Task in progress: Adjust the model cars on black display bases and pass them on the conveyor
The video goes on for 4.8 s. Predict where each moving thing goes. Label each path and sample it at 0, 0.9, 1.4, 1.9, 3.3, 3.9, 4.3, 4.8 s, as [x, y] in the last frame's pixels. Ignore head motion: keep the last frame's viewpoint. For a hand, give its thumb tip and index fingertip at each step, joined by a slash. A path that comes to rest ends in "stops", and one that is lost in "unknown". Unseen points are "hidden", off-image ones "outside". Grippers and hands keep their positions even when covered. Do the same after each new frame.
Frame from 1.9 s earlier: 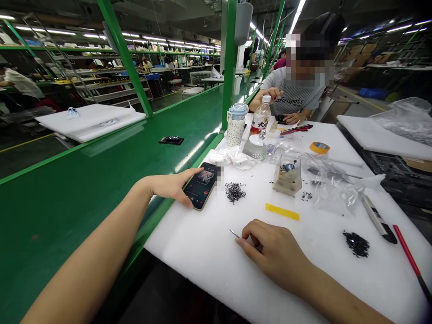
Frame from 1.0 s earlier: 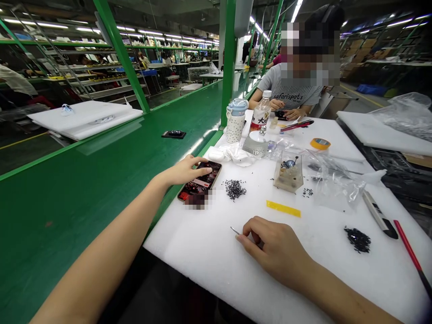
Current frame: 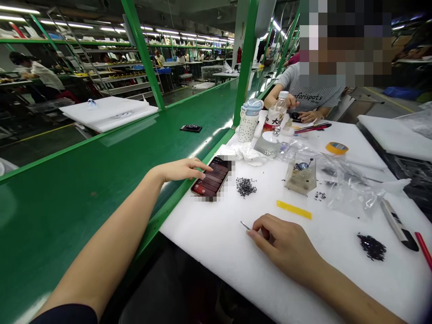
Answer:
model car on black display base: hidden hidden hidden hidden outside [291, 278] [286, 259] [283, 259]
metal tweezers: [261, 235] [262, 235] [262, 235] [260, 235] [263, 240] [372, 193] [342, 173] [340, 160]
left hand: [207, 177]/[213, 171] [206, 189]/[213, 160] [215, 182]/[215, 160] [228, 177]/[216, 163] [7, 238]/outside outside/[307, 243] [285, 292]/[280, 222] [296, 302]/[284, 220]
right hand: [251, 230]/[256, 237] [251, 232]/[257, 238] [252, 232]/[257, 237] [250, 230]/[257, 236] [252, 241]/[264, 242] [347, 185]/[345, 187] [317, 169]/[324, 165] [313, 163]/[315, 163]

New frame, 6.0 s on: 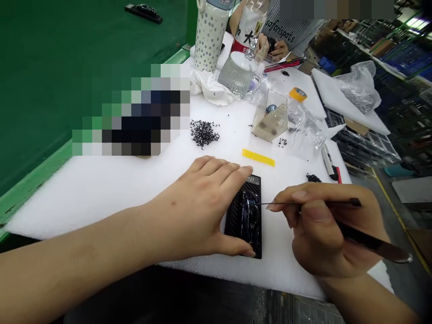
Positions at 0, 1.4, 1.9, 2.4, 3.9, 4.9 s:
metal tweezers: [361, 239] [361, 231] [354, 69] [339, 74] [365, 181] [274, 230]
thin glue needle with black handle: [311, 202] [314, 197] [306, 89] [304, 88] [299, 98] [299, 98]
left hand: [253, 253]/[251, 173] [255, 251]/[252, 173] [252, 254]/[251, 175] [247, 269]/[256, 180] [253, 249]/[253, 177] [233, 147]/[225, 170]
right hand: [304, 201]/[293, 197] [316, 194]/[300, 198] [332, 69]/[319, 83] [322, 71]/[307, 83] [331, 173]/[337, 174] [247, 194]/[237, 201]

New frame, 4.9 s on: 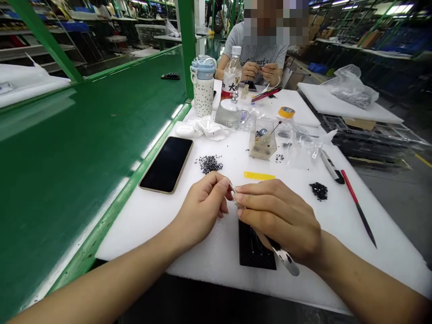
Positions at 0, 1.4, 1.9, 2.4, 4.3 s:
model car on black display base: [256, 243] [256, 243] [256, 243] [256, 243] [255, 225]
metal tweezers: [267, 236] [287, 229] [280, 229] [303, 218] [311, 275]
left hand: [231, 178]/[230, 195] [231, 193]/[233, 198] [232, 194]/[235, 194] [265, 231]/[251, 189] [275, 259]/[255, 193]
right hand: [244, 212]/[239, 218] [255, 211]/[252, 218] [252, 213]/[248, 218] [277, 205]/[271, 206] [293, 261]/[283, 257]

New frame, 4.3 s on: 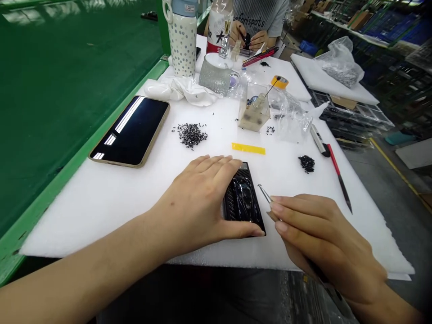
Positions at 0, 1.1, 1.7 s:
right hand: [282, 234]/[273, 232] [273, 233]/[266, 232] [275, 235]/[265, 232]

